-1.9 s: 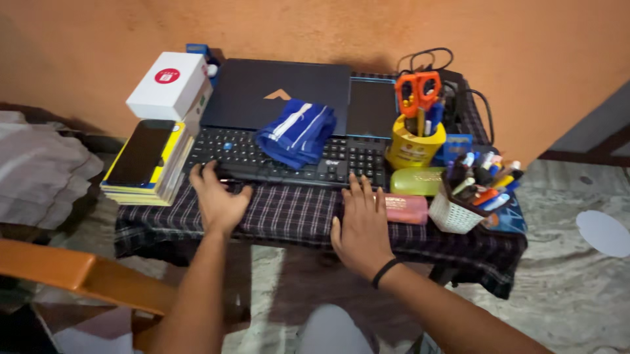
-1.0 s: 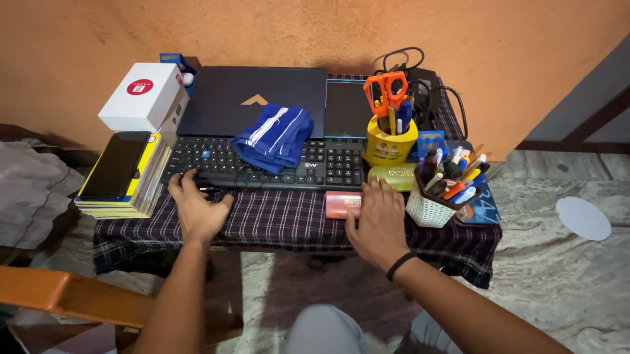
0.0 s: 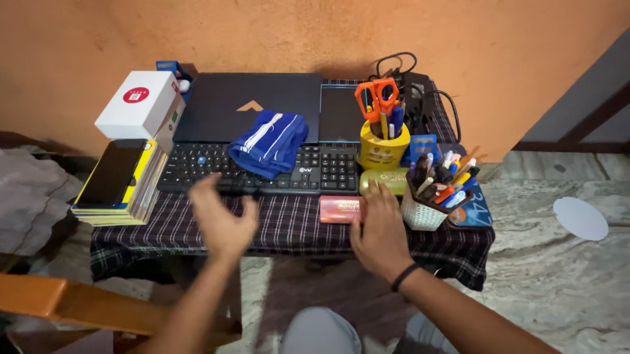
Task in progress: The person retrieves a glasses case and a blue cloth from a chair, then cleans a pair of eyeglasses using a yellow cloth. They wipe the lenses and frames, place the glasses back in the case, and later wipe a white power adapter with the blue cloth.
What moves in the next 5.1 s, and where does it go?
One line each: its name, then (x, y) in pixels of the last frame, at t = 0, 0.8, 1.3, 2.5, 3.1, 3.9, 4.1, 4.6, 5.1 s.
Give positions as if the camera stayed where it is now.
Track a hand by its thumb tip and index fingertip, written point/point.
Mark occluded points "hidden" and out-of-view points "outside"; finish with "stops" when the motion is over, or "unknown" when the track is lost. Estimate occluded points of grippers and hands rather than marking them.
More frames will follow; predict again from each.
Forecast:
translucent grey-blue glasses case: hidden hidden hidden hidden hidden outside outside outside (51, 299)
left hand: (245, 198)/(215, 175) (341, 219)/(326, 193) (339, 226)/(306, 187) outside outside outside outside outside outside
right hand: (356, 218)/(365, 189) (366, 237)/(377, 205) (366, 238)/(380, 203) outside outside outside outside outside (69, 303)/(78, 302)

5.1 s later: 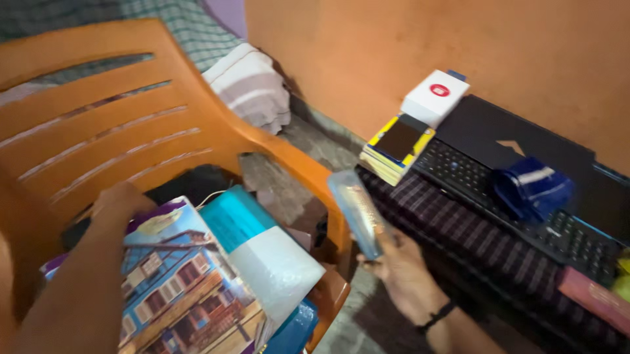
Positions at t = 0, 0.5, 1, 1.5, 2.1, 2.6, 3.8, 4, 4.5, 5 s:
translucent grey-blue glasses case: (358, 214) (494, 235) (498, 243) (554, 260) (593, 294) (608, 310) outside outside outside (601, 307)
small white oval case: (252, 170) (314, 145) (508, 257) (505, 253) (516, 249) stops
blue cloth with white stripes: (533, 189) (533, 189) (533, 189) (533, 189) (533, 195) (518, 192) (614, 313) (604, 300) (565, 304) (494, 297)
left hand: (163, 211)/(131, 199) (318, 155)/(298, 137) (512, 262)/(493, 239) (504, 264)/(498, 243) (561, 221)/(558, 181) (542, 204)/(549, 189) outside outside outside (577, 299)/(560, 276)
right hand: (378, 227)/(363, 227) (512, 249)/(497, 249) (518, 253)/(525, 249) (570, 277)/(583, 277) outside/(602, 273) outside/(596, 275) outside outside outside (624, 290)/(619, 283)

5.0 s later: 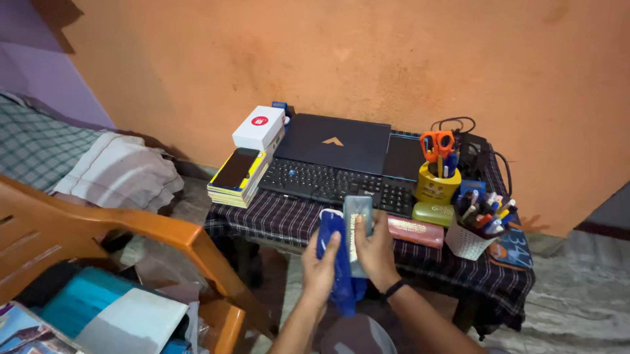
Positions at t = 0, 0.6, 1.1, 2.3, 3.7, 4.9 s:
translucent grey-blue glasses case: (357, 232) (330, 241) (334, 223) (363, 186) (350, 255) (376, 202)
blue cloth with white stripes: (336, 258) (316, 251) (325, 247) (361, 257) (330, 209) (305, 174)
left hand: (335, 234)/(333, 223) (305, 228)/(309, 218) (318, 225)/(303, 214) (351, 232)/(332, 217) (329, 239)/(332, 200) (356, 182)/(329, 163)
right hand: (358, 215)/(365, 211) (329, 246)/(333, 227) (334, 232)/(334, 228) (373, 185)/(355, 198) (351, 230)/(340, 224) (389, 195)/(371, 194)

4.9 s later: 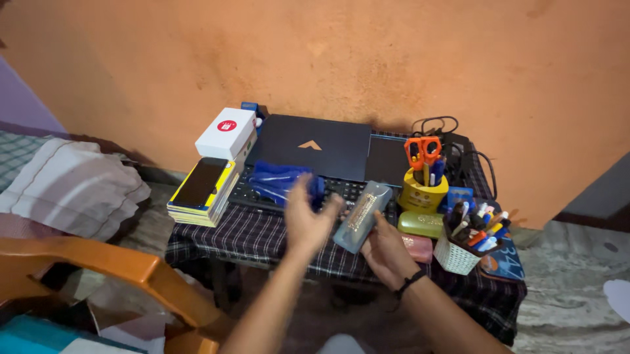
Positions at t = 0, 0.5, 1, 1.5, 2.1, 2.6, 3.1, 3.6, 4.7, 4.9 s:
translucent grey-blue glasses case: (362, 216) (353, 218) (346, 223) (333, 222) (337, 224) (341, 229) (352, 217) (339, 192) (358, 196) (358, 196)
blue cloth with white stripes: (282, 183) (268, 214) stops
thin-framed eyeglasses: hidden hidden hidden hidden hidden (336, 221) (348, 226) (338, 201) (353, 201) (358, 205)
yellow lens cloth: hidden hidden hidden hidden hidden hidden (349, 231) (341, 203) (356, 205) (356, 205)
left hand: (340, 198)/(308, 175) (345, 247)/(329, 207) (329, 217)/(322, 206) (341, 228)/(318, 207) (336, 216)/(312, 203) (336, 224)/(321, 205) (338, 226)/(323, 205) (336, 204)/(317, 188) (333, 200)/(342, 188) (332, 206)/(339, 199)
right hand: (376, 209)/(355, 206) (356, 220)/(348, 221) (338, 216)/(343, 212) (354, 210)/(362, 209) (340, 232)/(339, 205) (354, 227)/(352, 210) (359, 192)/(358, 195) (357, 192)/(359, 190) (367, 198)/(369, 197) (377, 205)/(378, 197)

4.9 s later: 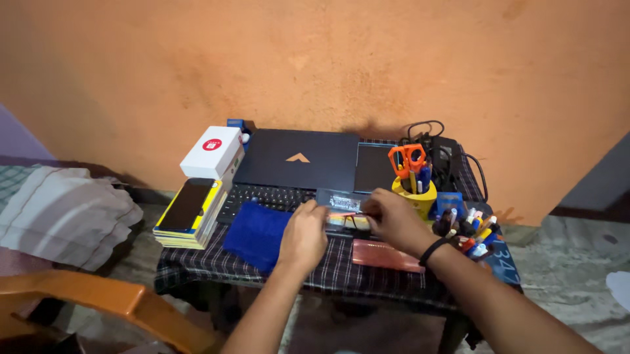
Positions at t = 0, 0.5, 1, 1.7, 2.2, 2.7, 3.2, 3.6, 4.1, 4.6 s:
thin-framed eyeglasses: (348, 219) (353, 244) (365, 229) (360, 233) (366, 225) (365, 226) (306, 236) (313, 266) (329, 228) (341, 232)
yellow lens cloth: (345, 220) (345, 220) (345, 220) (353, 221) (354, 223) (303, 200) (358, 237) (346, 270) (341, 249) (329, 211)
left hand: (321, 223)/(327, 215) (324, 225)/(324, 221) (329, 218)/(330, 211) (341, 220)/(335, 207) (339, 221)/(341, 213) (308, 189)/(299, 176) (351, 258)/(350, 222) (339, 292)/(342, 246) (328, 248)/(330, 220) (317, 215)/(294, 195)
right hand: (367, 219)/(367, 210) (378, 243)/(380, 237) (400, 209)/(407, 207) (390, 220)/(392, 219) (393, 209)/(392, 209) (392, 207)/(393, 208) (375, 220)/(378, 221) (362, 242)/(361, 245) (355, 223)/(344, 222) (343, 226)/(339, 228)

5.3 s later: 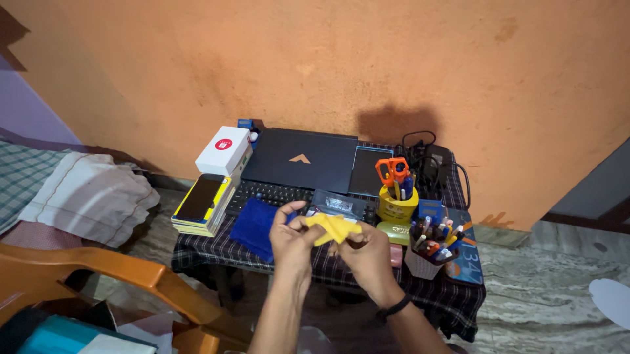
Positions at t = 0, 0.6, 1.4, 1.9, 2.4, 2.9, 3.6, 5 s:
thin-framed eyeglasses: (333, 240) (336, 236) (326, 232) (334, 223) (332, 233) (331, 222) (338, 229) (346, 214)
yellow lens cloth: (333, 227) (330, 221) (313, 220) (341, 234) (324, 219) (330, 236) (344, 232) (343, 264)
left hand: (322, 227)/(302, 201) (319, 222)/(297, 200) (305, 222)/(284, 204) (334, 234)/(313, 204) (315, 222)/(294, 203) (317, 234)/(298, 205) (336, 232)/(314, 210) (336, 248)/(314, 220)
right hand: (339, 242)/(339, 240) (343, 233)/(345, 239) (334, 235)/(336, 240) (351, 234)/(358, 235) (339, 232)/(344, 239) (352, 235)/(354, 238) (352, 243)/(355, 239) (356, 228)/(352, 222)

